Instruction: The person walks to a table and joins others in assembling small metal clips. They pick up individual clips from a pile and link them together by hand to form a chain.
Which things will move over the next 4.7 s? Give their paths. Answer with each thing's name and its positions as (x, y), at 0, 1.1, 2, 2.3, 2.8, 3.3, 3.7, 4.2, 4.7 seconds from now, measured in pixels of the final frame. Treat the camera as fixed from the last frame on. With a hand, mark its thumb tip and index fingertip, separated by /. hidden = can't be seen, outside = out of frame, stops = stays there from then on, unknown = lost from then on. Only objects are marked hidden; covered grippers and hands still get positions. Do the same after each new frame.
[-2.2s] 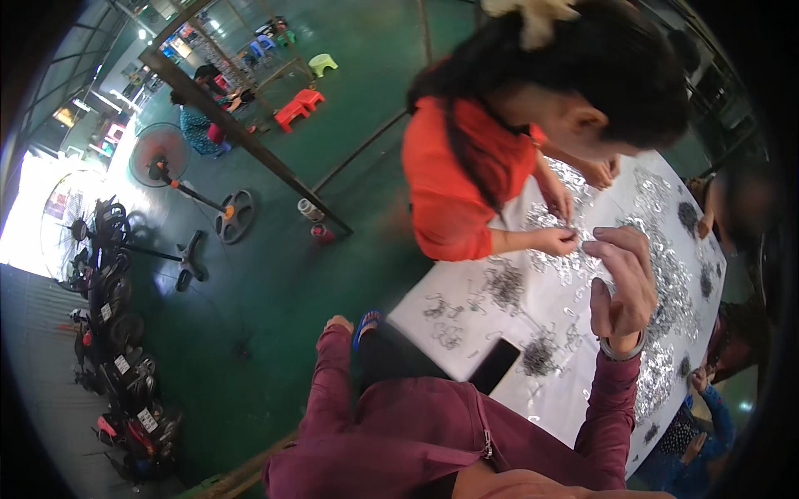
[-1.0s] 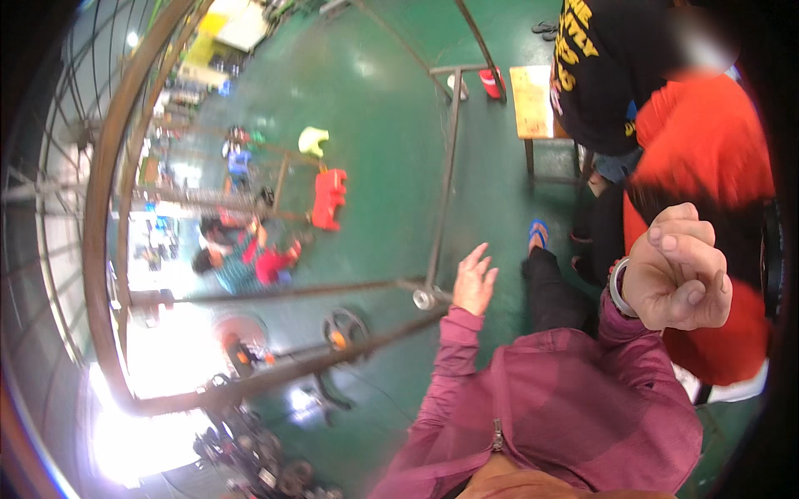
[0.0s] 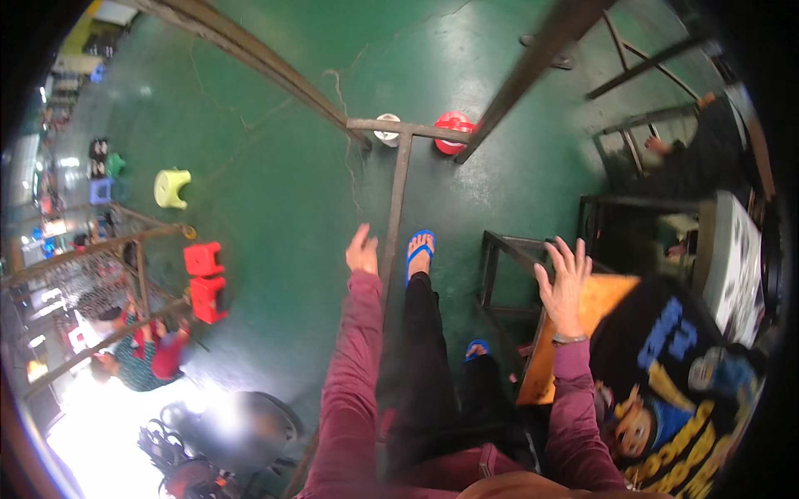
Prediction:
white lidded tumbler with green straw: (388, 128) (391, 129) (342, 230) (476, 354) outside hidden outside outside outside
left hand: (376, 243)/(367, 228) (407, 138)/(381, 120) (351, 239)/(298, 231) (480, 405)/(373, 337) unknown
right hand: (543, 268)/(551, 248) (568, 298)/(567, 300) (562, 273)/(566, 256) (554, 317)/(575, 269) outside unknown

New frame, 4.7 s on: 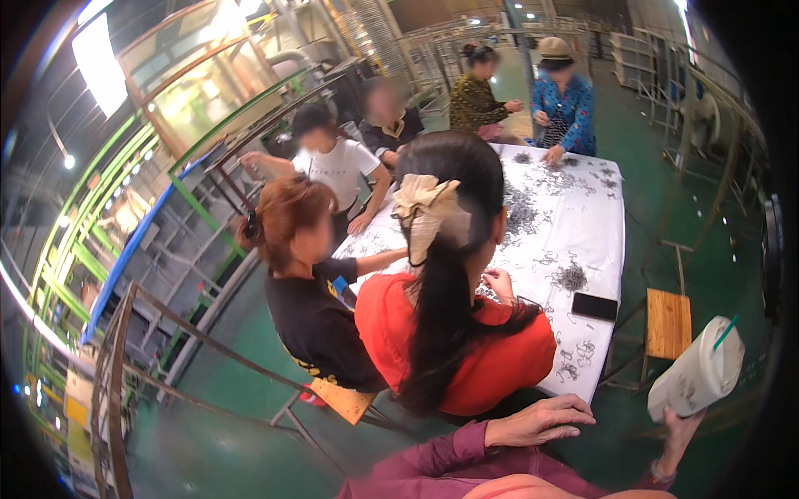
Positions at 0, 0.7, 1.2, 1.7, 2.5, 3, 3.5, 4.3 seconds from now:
white lidded tumbler with green straw: (698, 373) (715, 311) (681, 332) (722, 354) (736, 355) (734, 364) (724, 369) (705, 360)
left hand: (575, 436)/(592, 423) (652, 357)/(661, 347) (686, 315)/(685, 293) (734, 369)/(740, 357) unknown
right hand: (669, 416)/(703, 383) (703, 349)/(717, 315) (679, 375)/(689, 314) (695, 376)/(702, 326) (707, 365)/(720, 330) (705, 376)/(721, 335) (705, 375)/(699, 352) (669, 400)/(674, 363)

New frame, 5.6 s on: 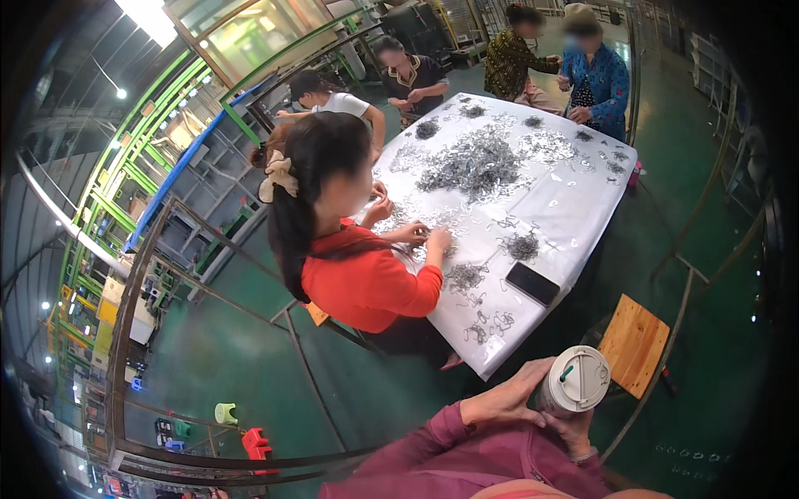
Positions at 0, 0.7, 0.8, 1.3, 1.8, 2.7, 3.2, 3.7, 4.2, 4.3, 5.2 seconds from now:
white lidded tumbler with green straw: (573, 382) (559, 387) (562, 396) (576, 453) (601, 493) (564, 462) (572, 457) (571, 462) hidden hidden hidden
left hand: (544, 425)/(562, 358) (522, 420)/(549, 378) (521, 425)/(555, 384) (504, 461)/(555, 457) outside/(578, 494) outside/(474, 489) outside/(472, 489) outside (502, 380)/(502, 358) (510, 376)/(510, 353) (522, 330)/(536, 330)
right hand: (543, 413)/(571, 377) (532, 440)/(588, 388) (528, 443)/(596, 398) (514, 477)/(563, 449) outside (563, 481)/(574, 482) (561, 480)/(573, 482) outside (567, 397)/(576, 385) (575, 397)/(591, 381) (578, 321)/(573, 333)

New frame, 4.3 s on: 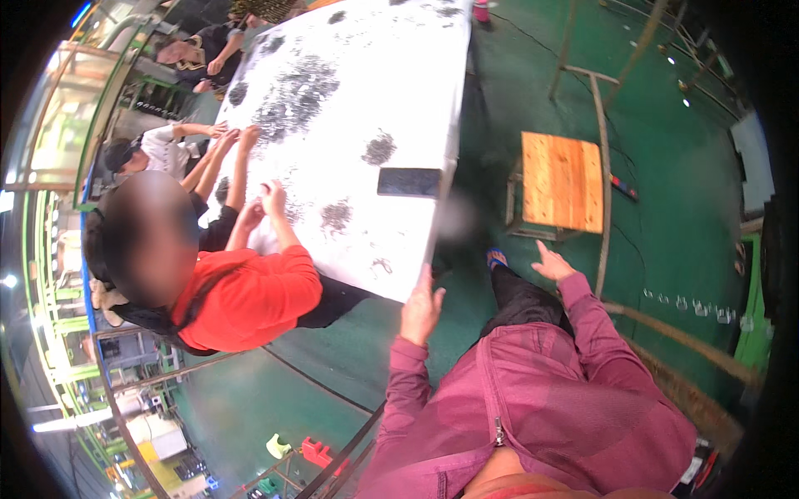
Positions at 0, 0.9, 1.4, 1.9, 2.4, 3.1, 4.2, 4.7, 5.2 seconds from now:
single silver metal clip: hidden hidden (388, 86) (388, 86) (388, 86) (388, 86) (400, 97) (432, 85) (431, 107)
left hand: (443, 294)/(428, 272) (406, 269)/(423, 260) (362, 152)/(362, 155) (385, 124)/(378, 131) (391, 126)/(390, 131) (412, 73)/(409, 73) (428, 93)/(427, 94) (425, 72)/(423, 73) (444, 82)/(441, 83)
right hand: (531, 267)/(540, 241) (476, 211)/(481, 223) (414, 63)/(416, 66) (404, 61)/(414, 60) (395, 80)/(385, 78) (439, 66)/(448, 69) (407, 89)/(406, 94) (441, 73)/(436, 78) (434, 60)/(426, 57)

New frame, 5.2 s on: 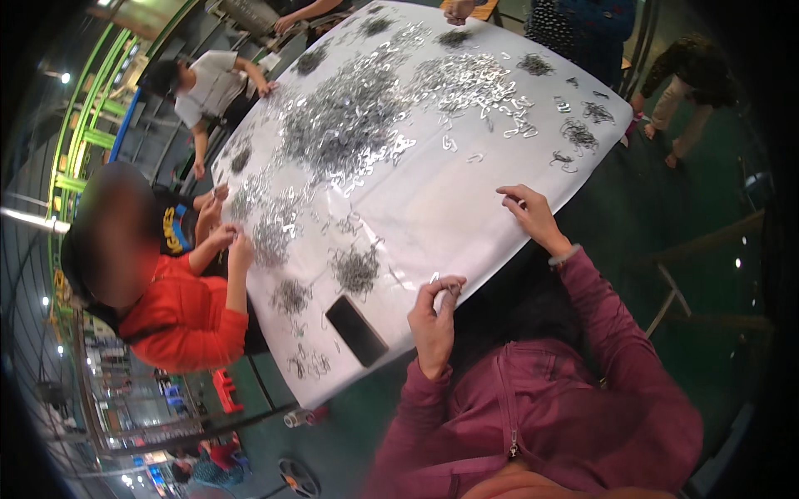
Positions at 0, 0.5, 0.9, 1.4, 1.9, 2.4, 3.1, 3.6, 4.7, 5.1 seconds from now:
short chain of metal clips: (476, 158) (477, 158) (483, 268) (490, 269) (481, 247) (478, 237) (522, 284) (529, 279) (509, 150) (513, 238)
left hand: (455, 286)/(454, 282) (494, 303)/(497, 297) (480, 272)/(476, 263) (491, 277)/(487, 269) (410, 243)/(404, 228) (351, 218)/(352, 215) (418, 213)/(418, 211) (523, 272)/(522, 263) (516, 299)/(516, 289) (513, 290)/(513, 282)
right hand: (504, 202)/(498, 189) (484, 164)/(484, 163) (500, 263)/(494, 263) (504, 259)/(504, 261) (499, 243)/(501, 249) (492, 238)/(492, 240) (531, 279)/(528, 282) (531, 280)/(532, 281) (506, 155)/(508, 150) (519, 235)/(514, 233)

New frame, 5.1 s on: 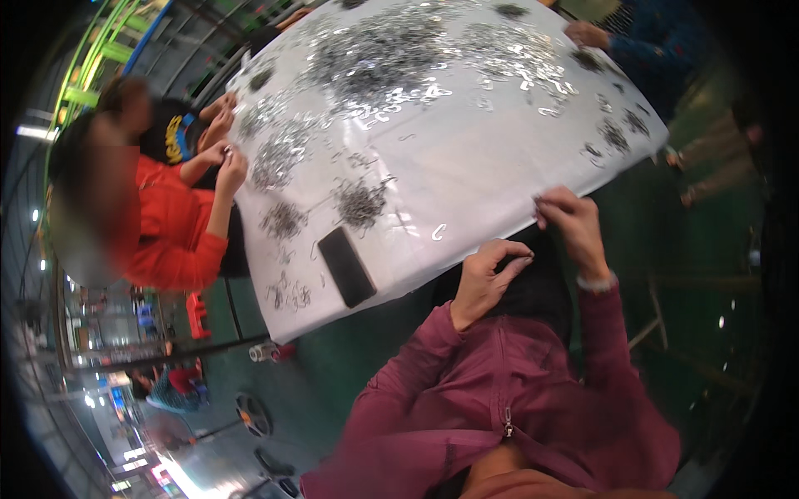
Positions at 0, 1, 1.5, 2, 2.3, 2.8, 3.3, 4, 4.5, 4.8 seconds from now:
short chain of metal clips: (537, 206) (550, 250) (551, 267) (551, 252) (544, 253) (537, 271) (512, 242) hidden hidden hidden
small tangle of silver clips: hidden hidden hidden hidden hidden (554, 109) (512, 121) (492, 156) stops
left hand: (524, 259)/(525, 251) (435, 155)/(434, 149) (433, 154)/(433, 150) (540, 257)/(542, 246) (544, 247)/(546, 239) (531, 267)/(536, 264) (521, 267)/(523, 259) (532, 281)/(533, 273) stops
right hand: (541, 206)/(536, 203) (562, 256)/(586, 227) (562, 269)/(585, 237) (554, 259)/(572, 232) (544, 261)/(561, 235) (556, 118)/(563, 111) (513, 119)/(513, 117) (509, 144)/(509, 121) (509, 138)/(501, 133) (516, 142)/(513, 140)

